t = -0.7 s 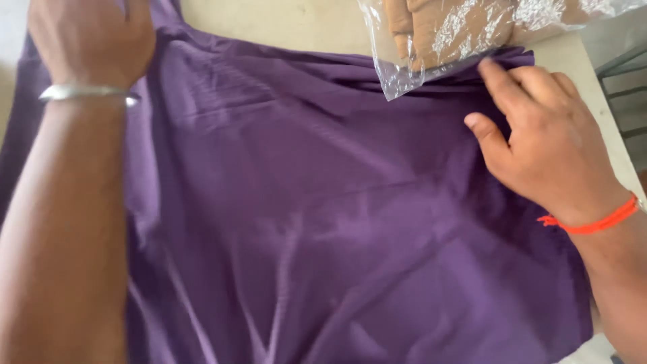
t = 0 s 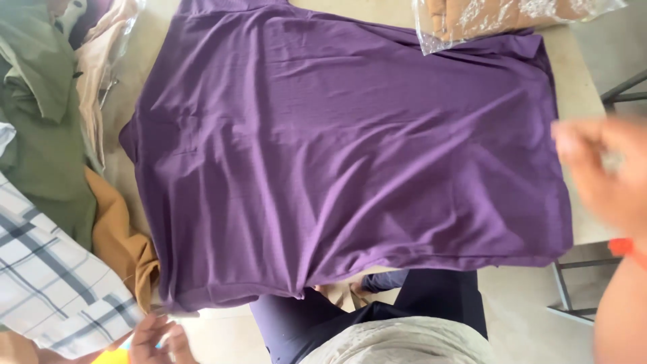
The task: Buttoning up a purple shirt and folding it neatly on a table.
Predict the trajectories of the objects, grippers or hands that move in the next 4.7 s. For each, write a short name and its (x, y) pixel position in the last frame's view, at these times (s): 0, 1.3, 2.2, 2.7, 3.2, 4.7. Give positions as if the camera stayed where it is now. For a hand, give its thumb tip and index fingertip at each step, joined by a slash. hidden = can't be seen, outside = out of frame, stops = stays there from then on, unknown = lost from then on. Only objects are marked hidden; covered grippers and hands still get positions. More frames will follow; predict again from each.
purple shirt: (339, 152) (331, 161) (327, 173) (336, 123) (321, 128) (328, 123)
left hand: (176, 322)/(156, 319) (115, 335)/(137, 327) unknown
right hand: (557, 143)/(557, 135) (581, 255)/(558, 244) (618, 282)/(596, 266) (564, 155)/(551, 146) (546, 136)/(581, 95) (532, 214)/(516, 199)

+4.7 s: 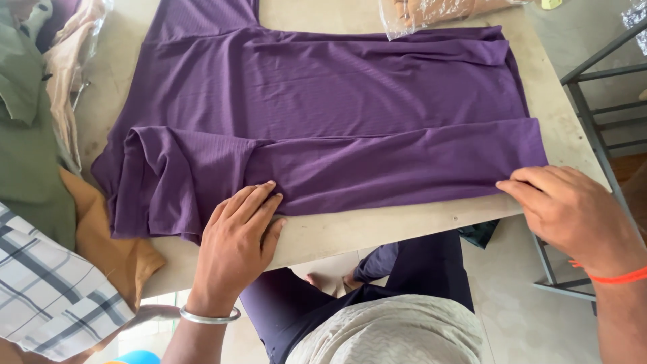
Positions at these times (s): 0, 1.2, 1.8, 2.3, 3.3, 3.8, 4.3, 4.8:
purple shirt: (313, 126) (327, 113) (339, 115) (335, 119) (330, 103) (322, 108) (333, 106) (347, 106)
left hand: (283, 219)/(277, 195) (339, 181)/(334, 130) (203, 225)/(204, 186) (177, 97)/(163, 102) (211, 22)/(182, 49) (223, 74)/(193, 80) (313, 190)/(313, 195) (336, 195)/(323, 165)
right hand: (522, 199)/(505, 185) (455, 156)/(465, 110) (459, 153)/(471, 110) (456, 151)/(465, 108) (407, 124)/(421, 71) (249, 46)/(233, 45) (348, 101)/(315, 120) (353, 103)/(325, 93)

